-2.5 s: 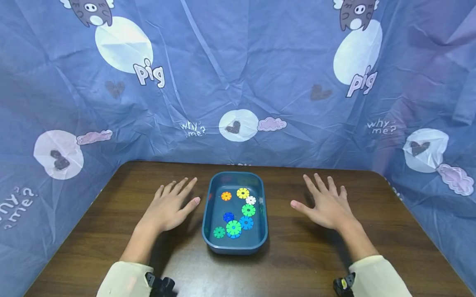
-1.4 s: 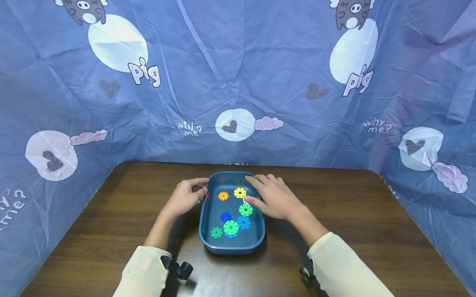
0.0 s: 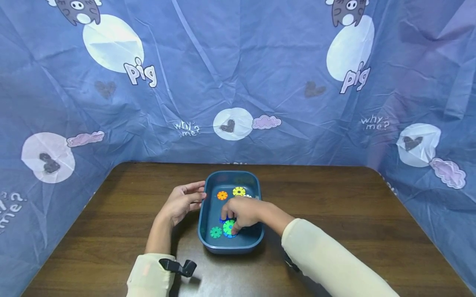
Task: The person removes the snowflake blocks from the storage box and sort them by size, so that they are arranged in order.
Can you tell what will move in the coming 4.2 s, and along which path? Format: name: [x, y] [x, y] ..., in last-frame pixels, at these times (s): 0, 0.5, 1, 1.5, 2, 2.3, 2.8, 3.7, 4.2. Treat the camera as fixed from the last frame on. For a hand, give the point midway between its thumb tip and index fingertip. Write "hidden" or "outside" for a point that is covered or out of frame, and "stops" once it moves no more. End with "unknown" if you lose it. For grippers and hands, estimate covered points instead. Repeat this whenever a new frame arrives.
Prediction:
large green snowflake block: [230, 227] [230, 224] [230, 215] [242, 186] [264, 170] [272, 172] [275, 178] [271, 184] [271, 184]
right hand: [224, 223] [226, 222] [228, 207] [241, 181] [264, 166] [271, 168] [275, 175] [274, 178] [264, 170]

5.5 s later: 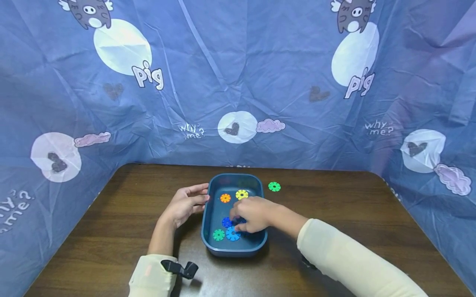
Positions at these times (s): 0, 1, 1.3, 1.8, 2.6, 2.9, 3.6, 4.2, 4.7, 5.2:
large blue snowflake block: [233, 233] [231, 233] [231, 232] [233, 227] [254, 179] [269, 166] [291, 177] [287, 185] stops
right hand: [230, 222] [227, 230] [227, 231] [229, 219] [253, 174] [268, 163] [291, 173] [286, 180] [286, 181] [284, 177]

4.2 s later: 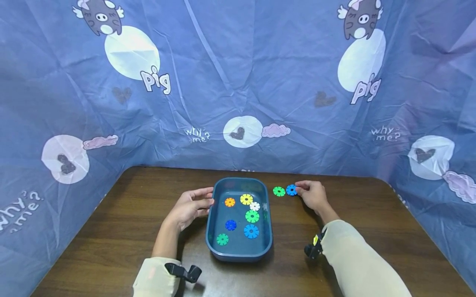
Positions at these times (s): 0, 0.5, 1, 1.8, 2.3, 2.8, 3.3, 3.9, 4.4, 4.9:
large green snowflake block: [252, 216] [252, 216] [252, 216] [252, 216] [252, 216] [252, 216] [248, 217] [237, 216] stops
large blue snowflake block: [251, 231] [251, 231] [251, 231] [251, 231] [251, 231] [251, 231] [248, 231] [238, 229] stops
right hand: [291, 184] [291, 186] [289, 182] [256, 183] [241, 198] [240, 215] [240, 221] [229, 218] [235, 213] [235, 212]

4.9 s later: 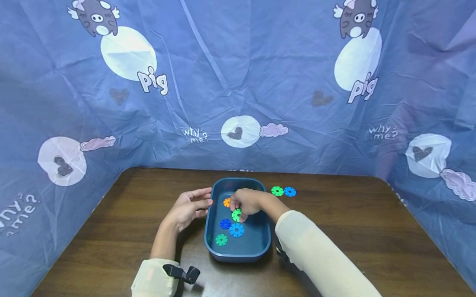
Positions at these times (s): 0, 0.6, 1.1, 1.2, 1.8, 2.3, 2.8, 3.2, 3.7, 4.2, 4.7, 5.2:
large green snowflake block: [238, 215] [236, 216] [244, 201] [247, 199] [278, 184] [298, 187] [303, 191] stops
right hand: [234, 213] [234, 209] [241, 196] [244, 193] [274, 179] [295, 182] [301, 186] [301, 188] [301, 188] [301, 183] [282, 179] [257, 188]

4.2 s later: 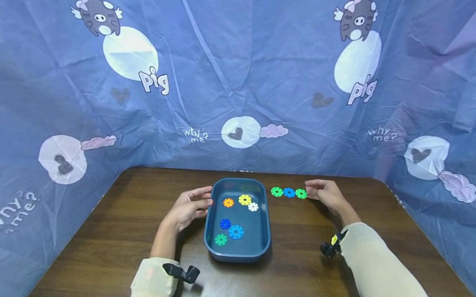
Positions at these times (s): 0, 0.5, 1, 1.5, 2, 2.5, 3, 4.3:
large blue snowflake block: [236, 232] [236, 232] [236, 232] [236, 232] [236, 232] [236, 232] [234, 231] [241, 206]
right hand: [301, 184] [282, 179] [257, 189] [241, 206] [234, 218] [230, 228] [232, 228] [238, 199]

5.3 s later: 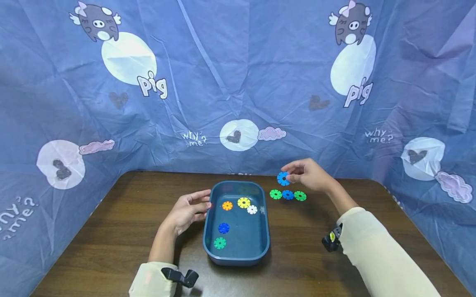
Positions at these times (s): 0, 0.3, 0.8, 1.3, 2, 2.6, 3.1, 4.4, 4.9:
large blue snowflake block: [284, 178] [297, 178] [317, 191] [314, 196] stops
yellow snowflake block: [244, 203] [244, 203] [244, 203] [244, 203] [244, 203] [244, 203] [244, 203] [242, 204] [235, 213]
right hand: [280, 173] [294, 173] [314, 186] [312, 191] [312, 191] [300, 183] [268, 182] [229, 205] [223, 217]

